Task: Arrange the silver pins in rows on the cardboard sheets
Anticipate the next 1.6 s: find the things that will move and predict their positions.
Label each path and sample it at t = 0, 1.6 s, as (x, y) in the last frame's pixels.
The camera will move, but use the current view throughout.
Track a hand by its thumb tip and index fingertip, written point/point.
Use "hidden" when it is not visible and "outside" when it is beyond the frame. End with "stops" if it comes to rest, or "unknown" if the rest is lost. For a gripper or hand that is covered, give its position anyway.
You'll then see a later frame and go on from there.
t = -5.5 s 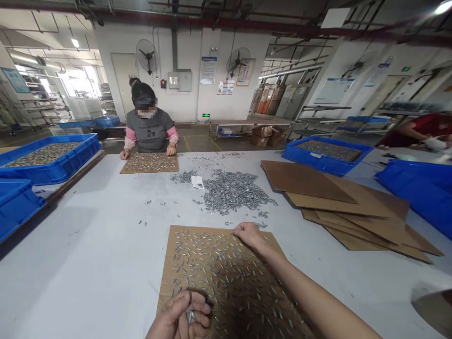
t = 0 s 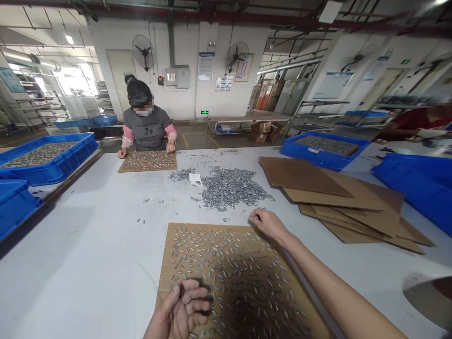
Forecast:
left hand: (179, 283)/(197, 284) (251, 319)/outside
right hand: (252, 218)/(251, 221) outside

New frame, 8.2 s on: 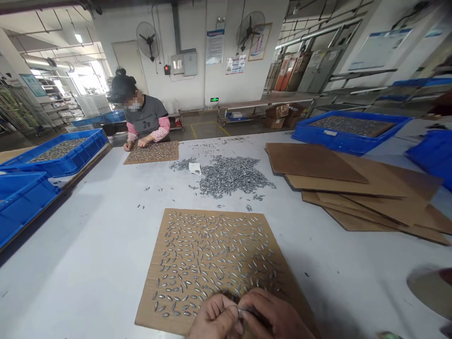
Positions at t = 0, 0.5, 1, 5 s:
handful of silver pins: (239, 318) hidden hidden (196, 316)

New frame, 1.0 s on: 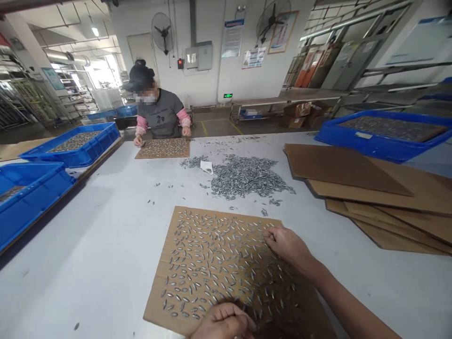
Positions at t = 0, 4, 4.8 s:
left hand: (249, 314)/(252, 330) (201, 282)/(222, 294) (200, 287)/(207, 303)

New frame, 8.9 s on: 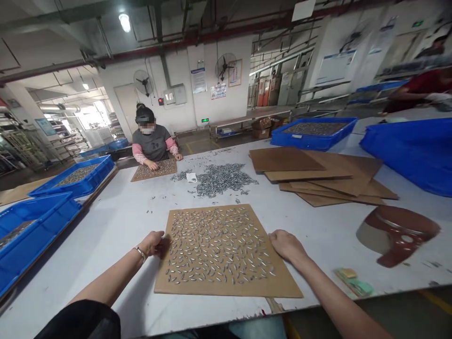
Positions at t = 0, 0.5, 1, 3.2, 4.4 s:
cardboard sheet covered with silver pins: (218, 244) (217, 247) (219, 248) (3, 254) (19, 268)
left hand: (168, 228)/(168, 234) (166, 233)/(165, 236) (165, 232)/(164, 233) outside outside

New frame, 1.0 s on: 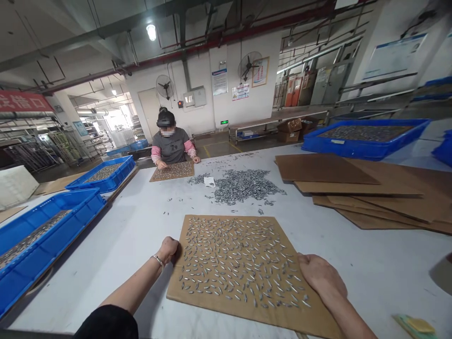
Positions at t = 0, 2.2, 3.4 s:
cardboard sheet covered with silver pins: (237, 259) (47, 235) (56, 248)
left hand: (181, 234)/(179, 235) outside outside
right hand: (299, 254)/(298, 262) (96, 200)/(100, 205) (88, 211)/(89, 215)

